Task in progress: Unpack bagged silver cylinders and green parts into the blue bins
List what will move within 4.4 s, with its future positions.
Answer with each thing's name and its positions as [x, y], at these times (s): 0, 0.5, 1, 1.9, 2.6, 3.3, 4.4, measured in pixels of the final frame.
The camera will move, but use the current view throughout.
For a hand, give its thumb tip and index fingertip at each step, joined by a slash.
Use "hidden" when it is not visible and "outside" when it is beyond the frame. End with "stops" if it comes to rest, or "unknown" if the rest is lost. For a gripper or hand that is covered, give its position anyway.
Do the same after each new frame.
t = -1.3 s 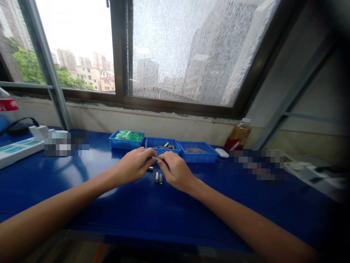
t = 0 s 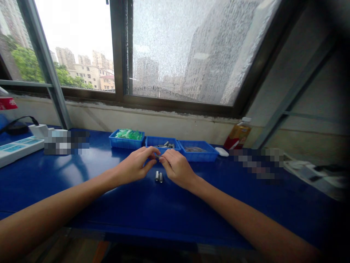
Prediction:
silver cylinder: [157, 176] [157, 176] [154, 173] [157, 157] hidden hidden hidden
silver cylinder: [161, 178] [161, 178] [161, 178] [161, 178] [161, 176] [157, 163] hidden
left hand: [155, 160]/[159, 156] [156, 155]/[154, 162] [153, 174]/[159, 174] [156, 159]/[160, 156] [161, 183]/[158, 173] [155, 159]/[152, 167] [169, 149]/[164, 148]
right hand: [160, 159]/[162, 165] [159, 158]/[160, 158] [166, 155]/[167, 151] [161, 158]/[159, 162] [170, 146]/[172, 139] [158, 168]/[157, 164] [200, 145]/[202, 154]

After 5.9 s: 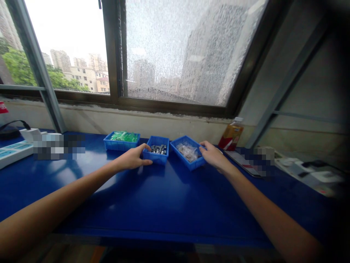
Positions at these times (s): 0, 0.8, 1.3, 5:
blue plastic bin: [157, 149] [154, 147] [154, 148] [170, 156]
blue plastic bin: [188, 152] [187, 151] [194, 153] [198, 153]
pile of silver cylinders: [157, 150] [155, 147] [155, 149] [169, 159]
clear bags of small parts: [188, 151] [186, 151] [194, 151] [196, 152]
left hand: [151, 162]/[150, 152] [148, 150]/[148, 147] [146, 147]/[147, 150] [175, 167]/[171, 148]
right hand: [199, 147]/[197, 147] [199, 145]/[196, 146] [207, 148]/[206, 151] unknown

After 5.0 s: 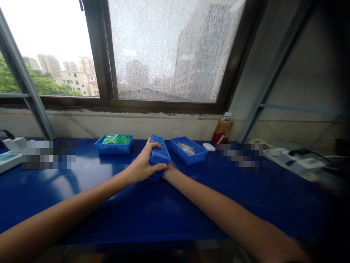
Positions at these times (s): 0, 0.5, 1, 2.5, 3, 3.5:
blue plastic bin: [159, 156] [157, 157] [144, 157] [151, 135] [148, 142] [148, 142]
pile of silver cylinders: [160, 159] [156, 171] [153, 183] [154, 177] [154, 176] [152, 174]
left hand: [165, 165]/[161, 147] [164, 169]/[162, 152] [147, 170]/[153, 153] [164, 155]/[164, 152] [156, 159]/[159, 156] [143, 159]/[144, 152]

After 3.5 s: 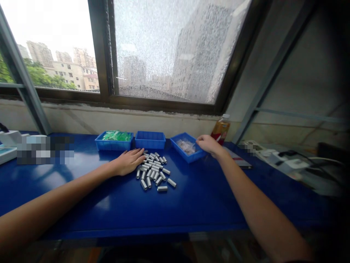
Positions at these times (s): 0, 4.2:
blue plastic bin: [188, 147] [182, 140]
clear bags of small parts: [187, 147] [158, 162]
left hand: [145, 156]/[145, 150] [129, 207]/[139, 201]
right hand: [198, 142]/[196, 144] [190, 135]/[190, 135]

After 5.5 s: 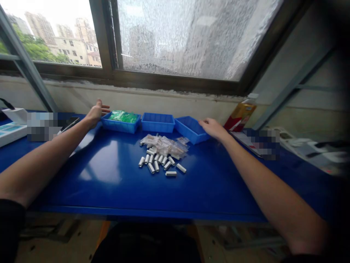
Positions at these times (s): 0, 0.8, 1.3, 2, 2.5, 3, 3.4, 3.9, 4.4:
blue plastic bin: [192, 129] [194, 131] [194, 131] [194, 131] [194, 131] [197, 126] [194, 125] [193, 122] [196, 122]
blue plastic bin: [121, 122] [122, 121] [112, 113] [121, 107] [122, 113] [123, 116] [126, 113] stops
pile of green bags: [124, 117] [124, 116] [115, 114] [133, 152] stops
left hand: [101, 99]/[111, 110] [112, 114]/[110, 116] [102, 101]/[92, 93] [122, 116]/[124, 104] unknown
right hand: [198, 120]/[200, 124] [199, 122]/[199, 127] [198, 122]/[199, 128] [197, 124]/[200, 127] [213, 111]/[212, 115] [176, 119]/[181, 120] [165, 121]/[170, 120] [171, 123]/[169, 120] [175, 125]/[173, 122]

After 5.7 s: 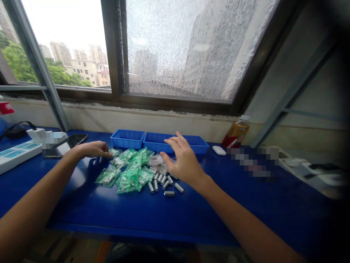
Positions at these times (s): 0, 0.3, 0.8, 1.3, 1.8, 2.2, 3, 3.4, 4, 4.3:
small green bag of parts: [114, 153] [115, 153] [124, 153] [151, 157] [149, 150] [156, 154] [152, 150] [138, 140] hidden hidden
left hand: [112, 155]/[106, 153] [114, 151]/[111, 150] [121, 153]/[115, 155] [141, 156]/[144, 158] [146, 150]/[143, 152] [150, 161]/[152, 160] [146, 150]/[151, 157] [134, 139]/[132, 144] [126, 151]/[125, 154] [119, 169]/[119, 162]
right hand: [164, 152]/[163, 141] [161, 156]/[161, 149] [157, 161]/[156, 160] [153, 153]/[153, 156] [158, 161]/[151, 157] [157, 151]/[155, 158] [159, 154]/[153, 154] [158, 155]/[153, 146] [155, 162]/[152, 159] [153, 164]/[151, 163]

